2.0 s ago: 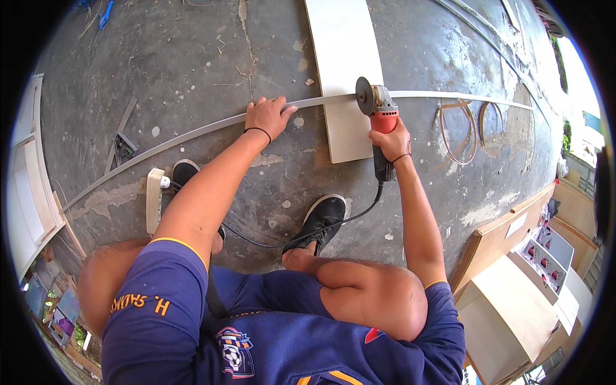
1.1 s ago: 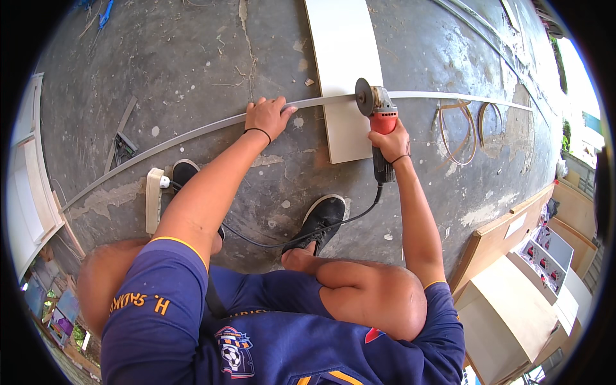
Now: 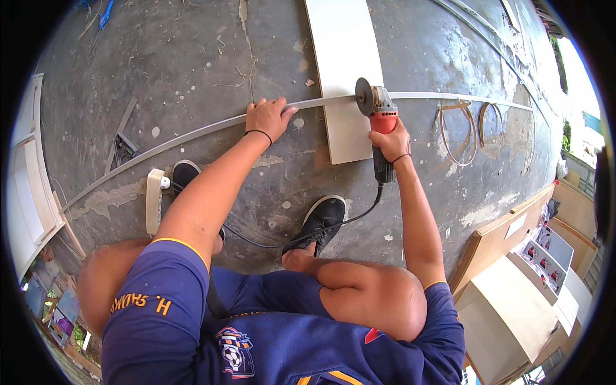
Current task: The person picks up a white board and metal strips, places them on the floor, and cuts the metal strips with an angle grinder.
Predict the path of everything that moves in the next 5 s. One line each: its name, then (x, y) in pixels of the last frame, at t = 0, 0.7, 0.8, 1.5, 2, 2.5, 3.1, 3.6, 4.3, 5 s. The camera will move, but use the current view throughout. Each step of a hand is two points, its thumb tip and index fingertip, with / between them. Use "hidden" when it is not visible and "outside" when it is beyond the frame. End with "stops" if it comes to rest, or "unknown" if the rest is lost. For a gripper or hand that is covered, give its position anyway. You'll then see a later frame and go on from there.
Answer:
red and black angle grinder: (383, 125) (383, 127) (383, 126) (383, 126) (392, 127) (425, 159) (433, 204) (428, 195) (429, 193) (429, 182)
long gray metal strip: (199, 132) (199, 131) (199, 131) (199, 131) (200, 132) (187, 101) (174, 100) stops
long silver-white metal strip: (454, 96) (454, 96) (454, 96) (454, 96) (454, 96) (454, 96) (484, 102) (490, 109) (502, 59) outside
right hand: (373, 132)/(383, 124) (373, 133)/(384, 125) (373, 134)/(384, 125) (373, 134)/(383, 125) (379, 133)/(388, 123) (416, 160)/(419, 153) (429, 202)/(428, 197) (426, 192)/(426, 188) (427, 190)/(426, 185) (428, 180)/(423, 176)

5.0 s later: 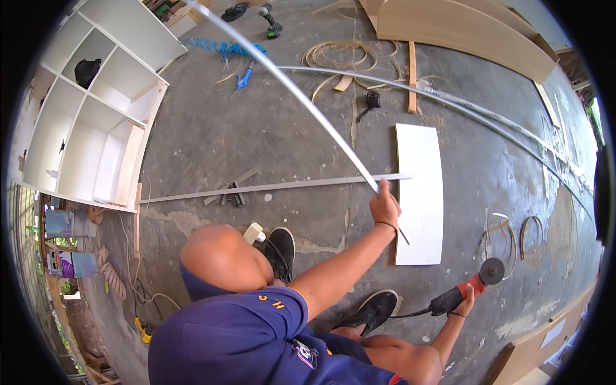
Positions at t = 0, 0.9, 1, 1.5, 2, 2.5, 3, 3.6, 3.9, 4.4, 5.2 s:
red and black angle grinder: (470, 288) (458, 281) (456, 280) (442, 277) (433, 271) (436, 270) stops
long silver-white metal strip: (296, 91) (324, 182) (333, 183) (341, 182) (342, 184) (339, 183) (336, 184) (335, 184) (336, 183) stops
left hand: (382, 179)/(389, 198) (390, 218)/(383, 228) (402, 222)/(395, 214) (399, 219)/(392, 212) (403, 221)/(400, 212) (406, 222)/(405, 213) (413, 224)/(411, 215) (413, 224)/(411, 215) unknown
right hand: (469, 285)/(466, 283) (454, 280)/(454, 276) (452, 279)/(451, 276) (435, 278)/(438, 274) (423, 272)/(432, 268) (426, 272)/(438, 269) (428, 274)/(442, 272) stops

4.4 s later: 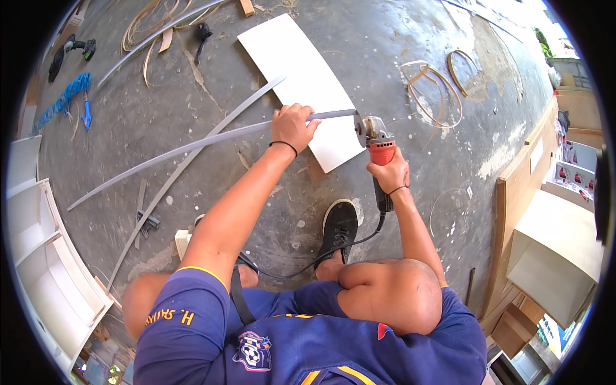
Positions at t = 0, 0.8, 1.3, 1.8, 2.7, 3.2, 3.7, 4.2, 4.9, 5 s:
right hand: (371, 164)/(386, 151) (371, 164)/(386, 150) (371, 165)/(386, 151) (370, 165)/(386, 152) (372, 163)/(387, 150) (373, 164)/(387, 152) (372, 163)/(374, 157) (371, 167)/(367, 161) stops

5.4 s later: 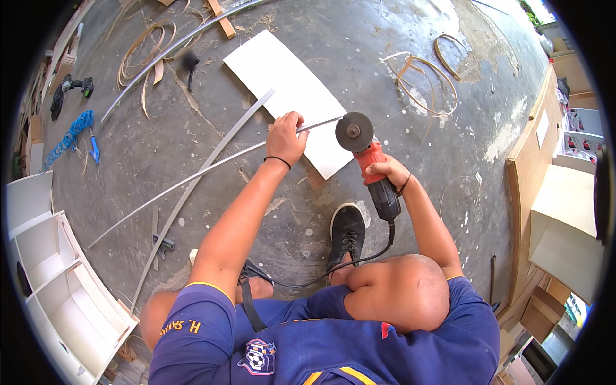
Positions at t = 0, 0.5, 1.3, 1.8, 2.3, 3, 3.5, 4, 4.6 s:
left hand: (305, 131)/(300, 123) (305, 132)/(299, 126) (311, 138)/(302, 131) (305, 131)/(299, 133) (308, 132)/(304, 131) (307, 134)/(302, 130) (308, 133)/(302, 124) (318, 132)/(312, 123) (321, 132)/(316, 125)
right hand: (368, 170)/(365, 165) (369, 169)/(365, 164) (371, 165)/(374, 153) (369, 171)/(365, 167) (368, 170)/(363, 165) (370, 169)/(365, 164) (367, 166)/(379, 152) (369, 168)/(383, 154) (370, 166)/(384, 153)

